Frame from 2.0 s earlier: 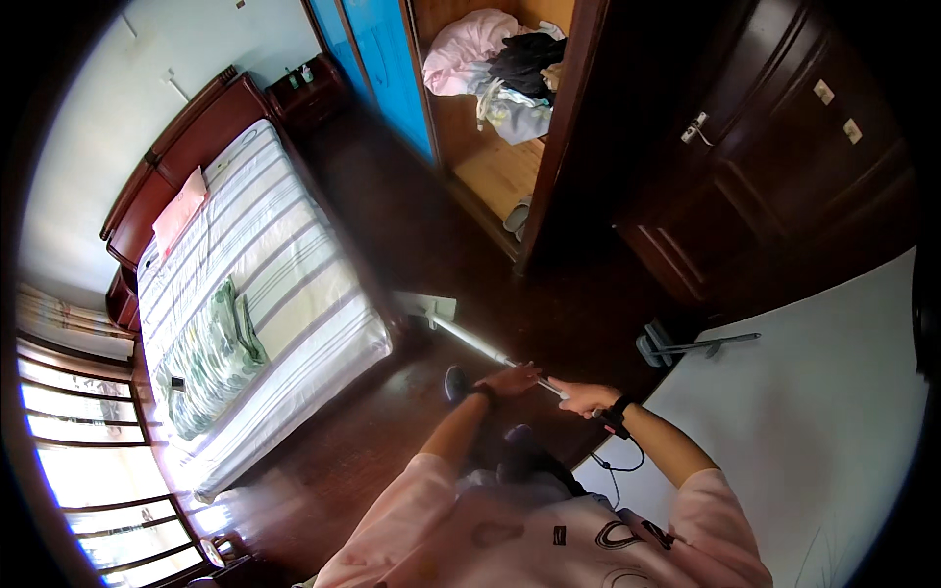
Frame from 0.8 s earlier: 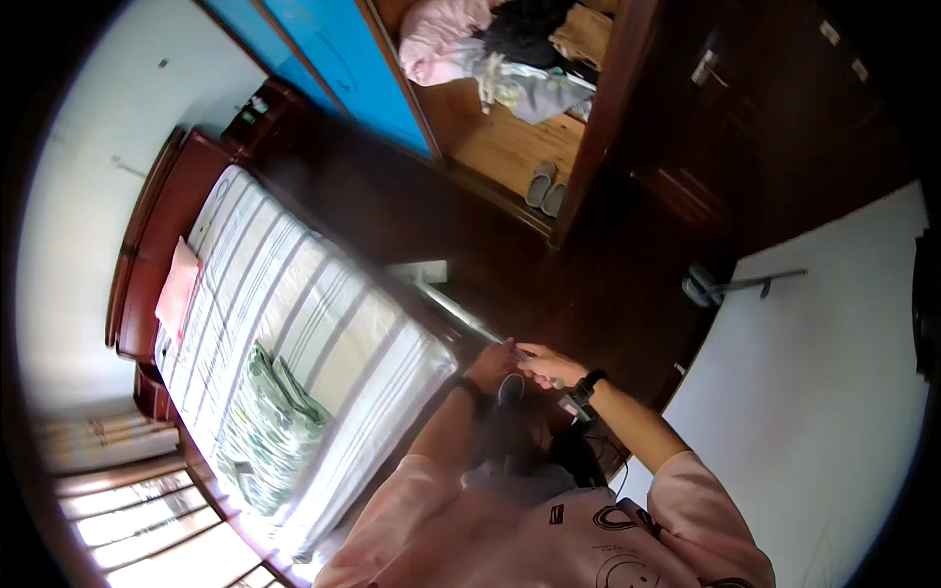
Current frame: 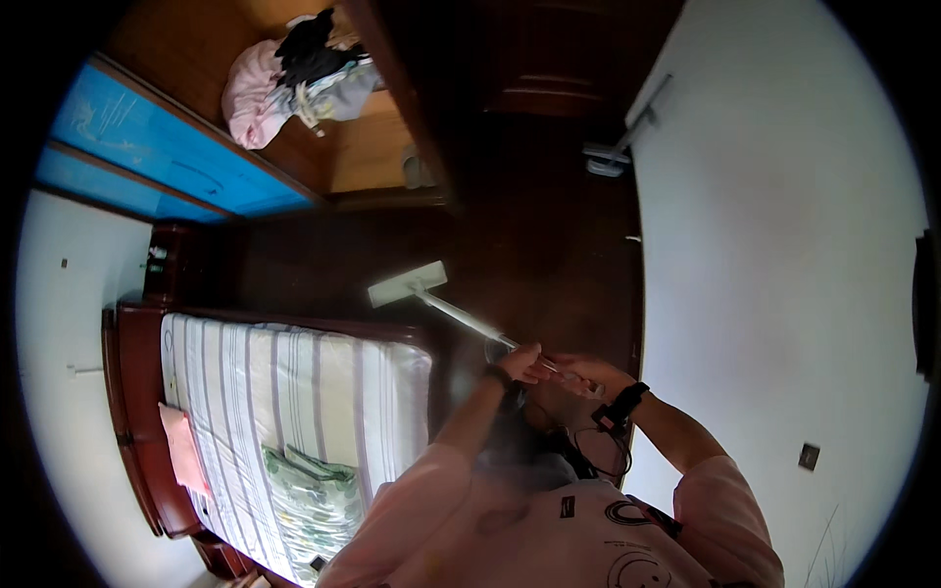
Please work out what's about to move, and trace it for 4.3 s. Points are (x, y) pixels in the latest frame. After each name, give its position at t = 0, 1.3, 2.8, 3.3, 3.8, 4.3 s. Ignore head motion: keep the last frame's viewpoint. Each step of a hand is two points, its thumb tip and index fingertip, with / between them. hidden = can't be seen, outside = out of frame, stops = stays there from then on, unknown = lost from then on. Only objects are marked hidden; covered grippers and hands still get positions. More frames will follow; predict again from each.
white flat mop with long handle: (468, 319) (494, 452) (489, 490) (469, 412) (488, 319) (510, 245)
left hand: (540, 348)/(541, 359) (517, 476)/(515, 478) (493, 517)/(497, 514) (478, 457)/(478, 460) (488, 374)/(494, 370) (511, 315)/(512, 318)
right hand: (561, 365)/(547, 362) (515, 532)/(512, 522) (500, 533)/(499, 533) (475, 473)/(476, 471) (492, 388)/(486, 386) (511, 326)/(509, 320)

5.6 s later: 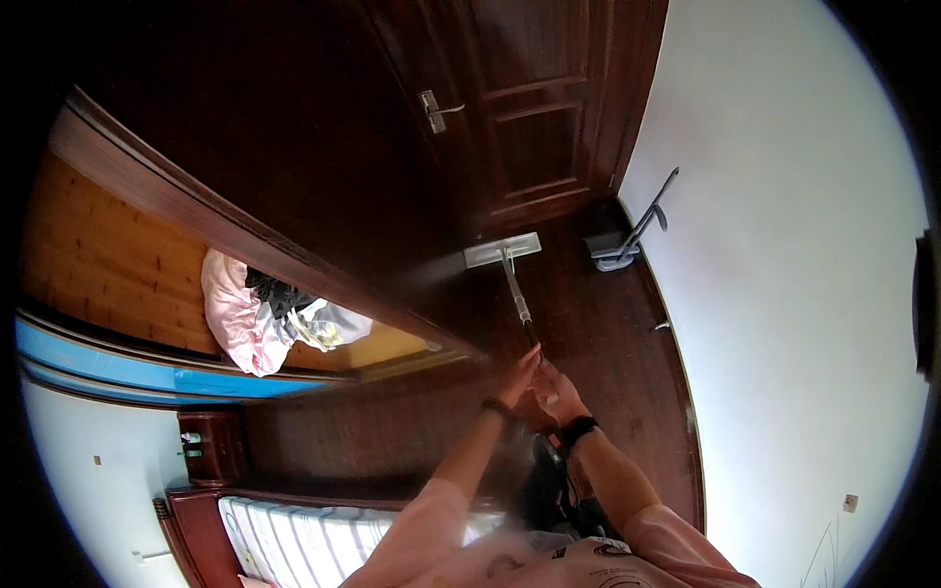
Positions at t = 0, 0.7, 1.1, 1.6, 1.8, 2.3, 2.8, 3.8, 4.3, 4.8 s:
white flat mop with long handle: (519, 298) (525, 311) (577, 386) (653, 488) (649, 485) (626, 414) (587, 313) (599, 304) (635, 384) (668, 428)
left hand: (537, 356)/(537, 346) (548, 367)/(545, 356) (604, 440)/(603, 434) (662, 529)/(652, 531) (666, 526)/(652, 531) (643, 470)/(639, 465) (614, 371)/(611, 359) (604, 360)/(598, 357) (645, 435)/(635, 445) (676, 483)/(667, 489)
right hand: (545, 364)/(542, 362) (556, 387)/(553, 384) (617, 469)/(615, 471) (673, 561)/(669, 552) (674, 559)/(670, 552) (667, 498)/(660, 490) (624, 399)/(617, 390) (613, 388)/(612, 367) (656, 457)/(648, 459) (675, 503)/(674, 489)

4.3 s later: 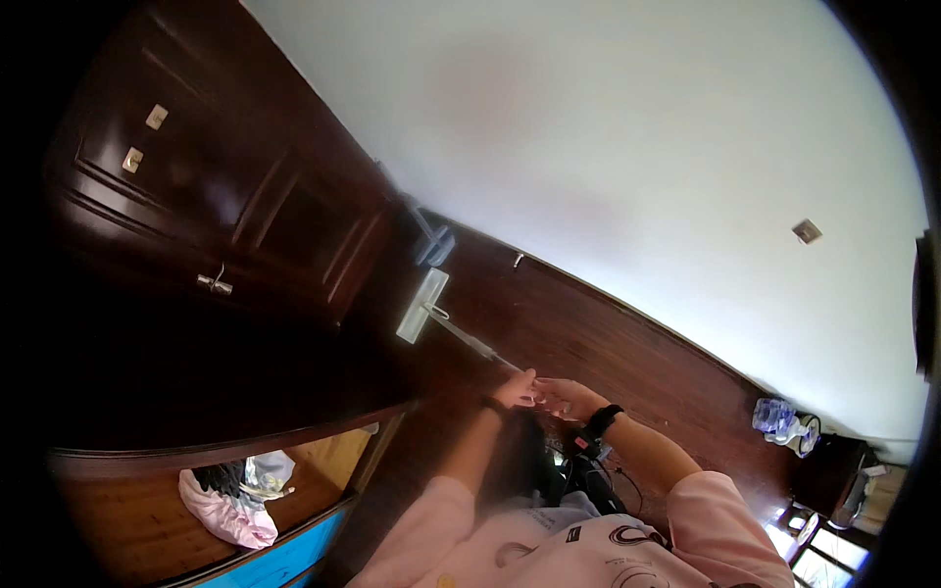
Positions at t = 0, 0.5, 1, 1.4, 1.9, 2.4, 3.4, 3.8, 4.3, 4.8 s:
white flat mop with long handle: (473, 343) (543, 346) (508, 306) (487, 287) (461, 280) (492, 295) (677, 378) (646, 351) (618, 323) (697, 356)
left hand: (533, 368)/(540, 381) (607, 378)/(609, 387) (562, 335)/(565, 347) (547, 316)/(551, 328) (524, 307)/(529, 317) (557, 335)/(562, 347) (710, 402)/(696, 410) (686, 382)/(669, 377) (639, 361)/(618, 356) (729, 386)/(723, 388)
right hand: (543, 381)/(539, 389) (617, 397)/(608, 385) (572, 360)/(561, 349) (552, 336)/(541, 319) (524, 319)/(514, 315) (564, 348)/(555, 343) (723, 423)/(718, 421) (703, 396)/(700, 396) (672, 395)/(661, 380) (753, 390)/(744, 391)

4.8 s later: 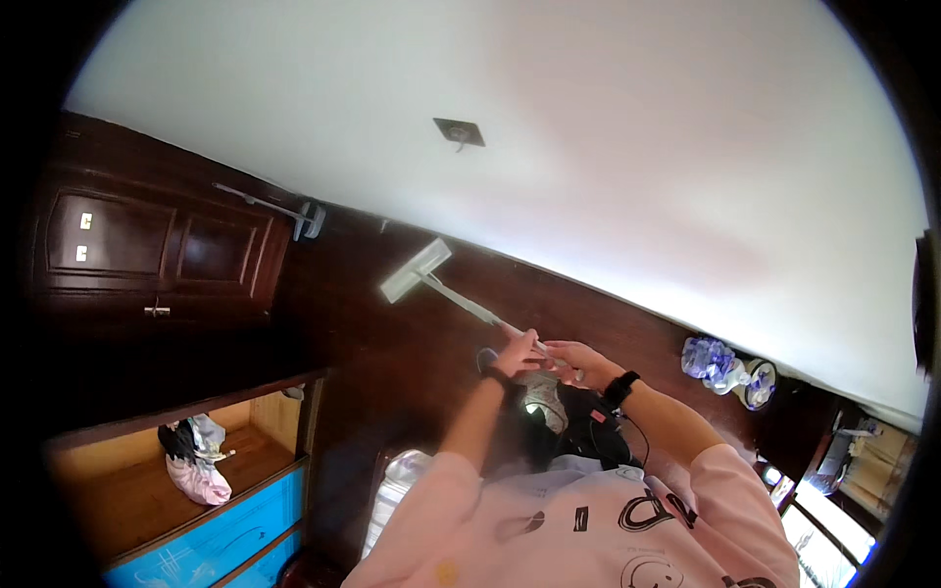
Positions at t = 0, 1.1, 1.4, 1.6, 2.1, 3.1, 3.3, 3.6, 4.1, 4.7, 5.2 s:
white flat mop with long handle: (470, 306) (499, 343) (549, 358) (596, 373) (621, 389) (520, 365) (539, 367) (607, 374) (670, 389) (630, 411) (539, 476)
left hand: (544, 338)/(545, 339) (558, 367)/(552, 365) (604, 380)/(595, 378) (640, 391)/(638, 395) (664, 404)/(663, 408) (568, 384)/(563, 385) (590, 385)/(578, 381) (626, 399)/(623, 376) (702, 394)/(695, 385) (673, 403)/(665, 398) (599, 448)/(589, 444)
right hand: (553, 347)/(543, 346) (573, 398)/(563, 394) (629, 410)/(617, 408) (665, 418)/(657, 417) (678, 426)/(672, 429) (587, 413)/(582, 405) (611, 413)/(606, 407) (676, 417)/(670, 412) (753, 417)/(742, 403) (723, 426)/(712, 415) (644, 473)/(632, 460)

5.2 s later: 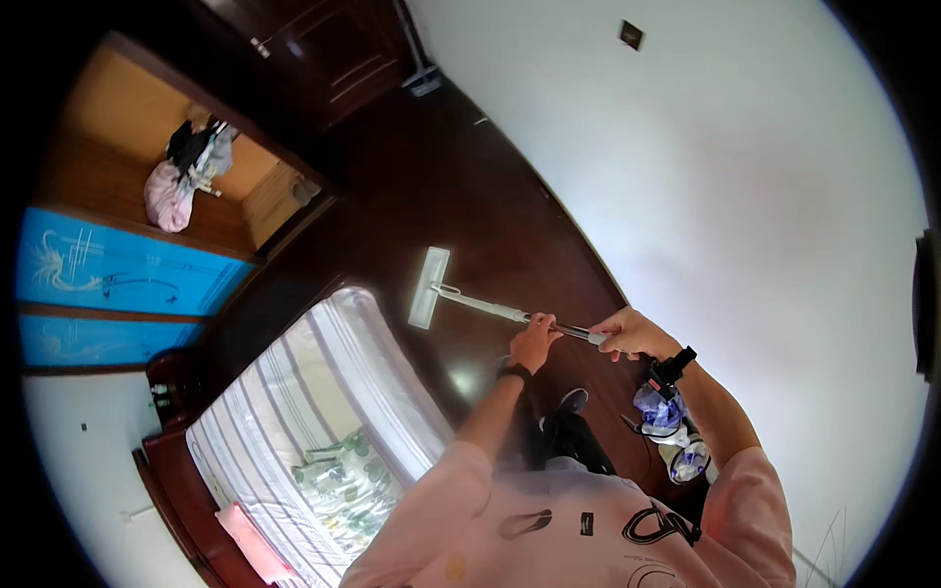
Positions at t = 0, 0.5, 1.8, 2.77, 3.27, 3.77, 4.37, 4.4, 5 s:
white flat mop with long handle: (497, 310) (439, 309) (647, 380) (599, 276) (632, 340) (665, 404) (630, 339) (627, 334) (611, 334)
left hand: (561, 332)/(554, 324) (498, 327)/(495, 321) (660, 430)/(671, 421) (601, 301)/(601, 316) (642, 391)/(639, 399) (662, 447)/(658, 458) (624, 380)/(619, 384) (621, 375)/(615, 379) (617, 385)/(607, 363)
right hand: (607, 346)/(598, 334) (535, 336)/(528, 321) (706, 467)/(696, 452) (627, 338)/(623, 332) (672, 426)/(667, 425) (696, 483)/(690, 488) (652, 411)/(647, 414) (647, 405)/(641, 408) (642, 421)/(635, 420)

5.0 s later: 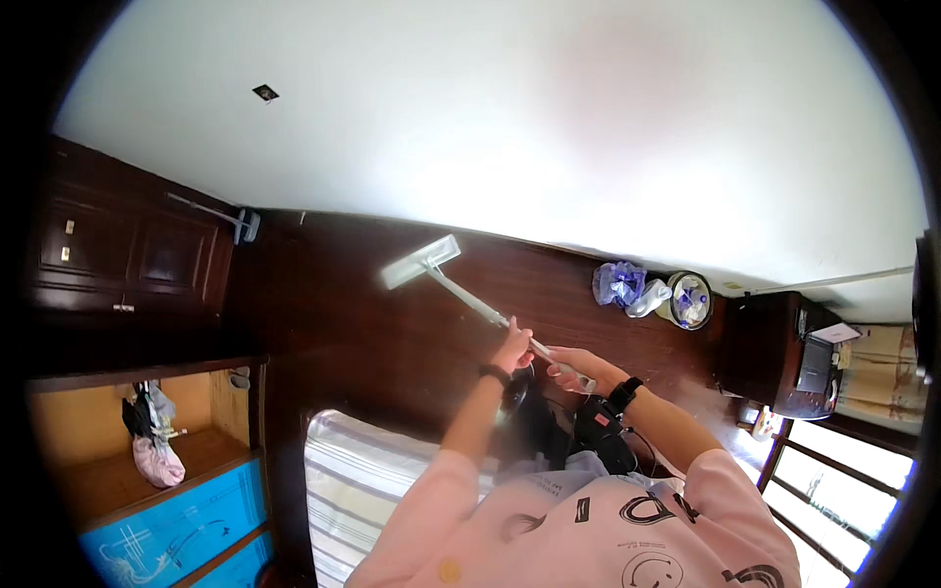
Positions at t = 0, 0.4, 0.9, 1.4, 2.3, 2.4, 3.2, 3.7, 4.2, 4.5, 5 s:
white flat mop with long handle: (476, 304) (532, 335) (565, 376) (484, 449) (476, 465) (506, 457) (624, 412) (545, 359) (582, 354) (646, 378) (657, 372)
left hand: (530, 332)/(513, 320) (582, 352)/(560, 340) (621, 382)/(596, 373) (543, 429)/(523, 420) (528, 448)/(517, 438) (553, 443)/(540, 433) (654, 422)/(633, 409) (571, 382)/(554, 374) (607, 378)/(601, 380) (672, 408)/(668, 417) (687, 404)/(681, 414)
right hand: (554, 352)/(549, 355) (613, 378)/(600, 375) (659, 412)/(644, 408) (573, 455)/(561, 452) (561, 483)/(547, 476) (591, 475)/(578, 468) (685, 463)/(675, 457) (602, 422)/(592, 415) (643, 407)/(635, 407) (706, 436)/(700, 436) (713, 434)/(701, 425)

